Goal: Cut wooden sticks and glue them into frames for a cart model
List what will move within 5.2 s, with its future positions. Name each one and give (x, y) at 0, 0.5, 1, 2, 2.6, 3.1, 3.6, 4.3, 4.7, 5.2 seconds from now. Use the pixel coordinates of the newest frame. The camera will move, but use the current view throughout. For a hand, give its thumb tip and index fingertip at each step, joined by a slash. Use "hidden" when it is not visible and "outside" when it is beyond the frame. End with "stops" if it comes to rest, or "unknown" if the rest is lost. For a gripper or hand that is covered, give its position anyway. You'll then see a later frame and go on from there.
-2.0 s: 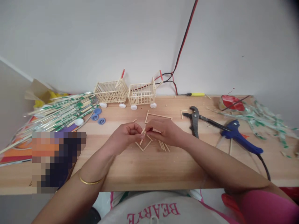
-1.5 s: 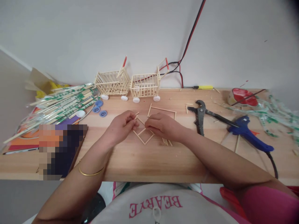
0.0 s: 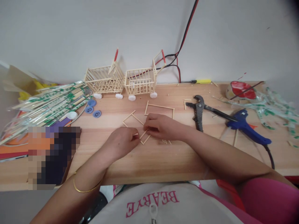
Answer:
small bunch of short wooden sticks: (136, 134) (136, 134) (136, 134) (137, 133) (138, 135) (138, 135) (137, 134) (135, 127) (140, 129) (139, 130)
left hand: (137, 139)/(135, 144) (137, 139)/(134, 144) (138, 139)/(136, 143) (140, 139)/(138, 141) (141, 138)/(139, 141) (140, 137)/(139, 140) (138, 137)/(137, 142) (140, 130)/(140, 134) (143, 130)/(144, 137) (139, 131)/(136, 139)
right hand: (150, 132)/(146, 132) (149, 131)/(146, 133) (153, 128)/(147, 129) (149, 132)/(146, 134) (149, 133)/(146, 134) (148, 133)/(145, 134) (148, 133)/(145, 134) (149, 131)/(146, 132) (146, 131)/(148, 130) (160, 118)/(161, 118)

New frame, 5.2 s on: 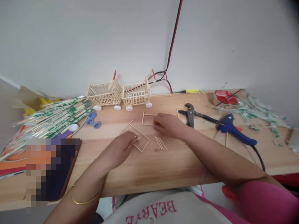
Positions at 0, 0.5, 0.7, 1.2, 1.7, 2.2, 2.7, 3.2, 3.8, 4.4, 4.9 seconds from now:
rectangular wooden stick frame: (137, 136) (140, 131) (141, 131) (141, 132) (144, 127) (145, 125) (147, 122) stops
rectangular wooden stick frame: (153, 120) (164, 114) (164, 112) (168, 112) stops
small bunch of short wooden sticks: (136, 138) (136, 130) (132, 125) (130, 124) (130, 124) (135, 127) (133, 126) (133, 129) (152, 131) (157, 134) (158, 133)
left hand: (136, 139)/(134, 147) (137, 131)/(138, 136) (133, 127)/(135, 130) (132, 126)/(134, 130) (132, 126)/(134, 129) (137, 130)/(137, 136) (138, 128)/(137, 131) (137, 128)/(136, 127) (153, 124)/(155, 123) (162, 133)/(162, 136) (163, 132)/(162, 132)
right hand: (156, 126)/(157, 126) (168, 117)/(169, 119) (165, 115)/(167, 116) (148, 134)/(152, 134) (154, 123)/(155, 123) (154, 124)/(155, 124) (154, 119)/(155, 120) (177, 118)/(177, 119) (198, 136)/(195, 138) (167, 145)/(168, 144) (169, 139)/(170, 140)

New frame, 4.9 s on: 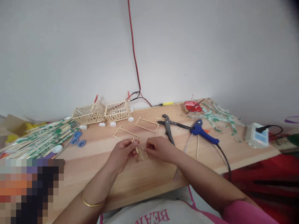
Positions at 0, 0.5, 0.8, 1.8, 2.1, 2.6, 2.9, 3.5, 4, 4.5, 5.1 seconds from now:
dark metal cutter: (168, 127) (169, 129) (172, 124) (151, 149) (150, 149) (151, 148) (151, 148) (151, 141) (148, 147) stops
left hand: (139, 143)/(140, 143) (134, 138)/(135, 139) (135, 140)/(137, 139) (139, 149)/(144, 150) (139, 149)/(143, 151) (140, 149)/(145, 149) (140, 149)/(145, 149) (139, 145)/(143, 145) (138, 147)/(141, 150) (137, 147)/(139, 150) (135, 146)/(138, 149)
right hand: (147, 149)/(149, 150) (168, 138)/(172, 121) (173, 132)/(176, 116) (159, 158)/(156, 143) (158, 158)/(156, 144) (157, 159)/(157, 148) (155, 160)/(157, 150) (154, 153)/(154, 147) (153, 159)/(154, 144) (154, 159)/(156, 147) (152, 156)/(158, 148)

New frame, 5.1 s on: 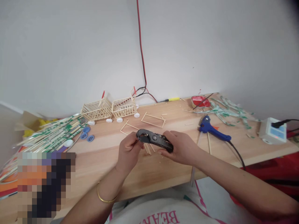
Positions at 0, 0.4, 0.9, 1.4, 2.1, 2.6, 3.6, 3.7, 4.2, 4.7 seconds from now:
dark metal cutter: (155, 139) (158, 132) (156, 138) (156, 139) (159, 132) (152, 126) (149, 119) (150, 118) (149, 120) (149, 127)
small bunch of short wooden sticks: (140, 139) (141, 136) (141, 137) (141, 137) (142, 135) (141, 137) (149, 141) (150, 141) (148, 137) (146, 137)
left hand: (143, 140)/(146, 142) (144, 138)/(147, 139) (143, 139)/(145, 145) (143, 139)/(147, 143) (144, 137)/(149, 138) (141, 132)/(143, 134) (154, 144)/(155, 149) (154, 144)/(157, 147) (150, 141)/(151, 144) (150, 141)/(152, 142)
right hand: (159, 150)/(165, 142) (161, 145)/(163, 137) (161, 152)/(162, 138) (161, 151)/(164, 141) (162, 145)/(167, 138) (152, 146)/(152, 131) (151, 140)/(151, 134) (152, 141)/(152, 135) (149, 146)/(150, 134) (148, 150)/(150, 137)

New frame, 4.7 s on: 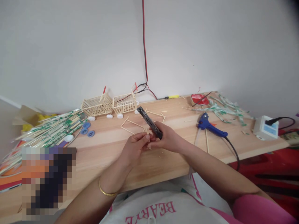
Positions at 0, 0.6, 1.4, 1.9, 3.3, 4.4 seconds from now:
dark metal cutter: (150, 123) (164, 135) (162, 135) stops
right hand: (149, 144)/(151, 132) (168, 148)/(168, 134) (166, 146)/(170, 138) (166, 146)/(171, 138) (165, 146)/(170, 136) (165, 148)/(169, 137)

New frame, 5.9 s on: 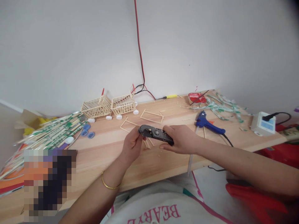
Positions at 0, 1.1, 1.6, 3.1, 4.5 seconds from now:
dark metal cutter: (156, 134) (162, 126) (162, 133) (179, 124) (175, 136)
left hand: (144, 134)/(147, 137) (146, 133)/(150, 134) (147, 135)/(151, 136) (148, 134)/(148, 130) (120, 138)/(121, 131)
right hand: (161, 147)/(166, 135) (164, 140)/(170, 134) (167, 146)/(171, 136) (176, 135)/(181, 138) (180, 147)/(178, 130)

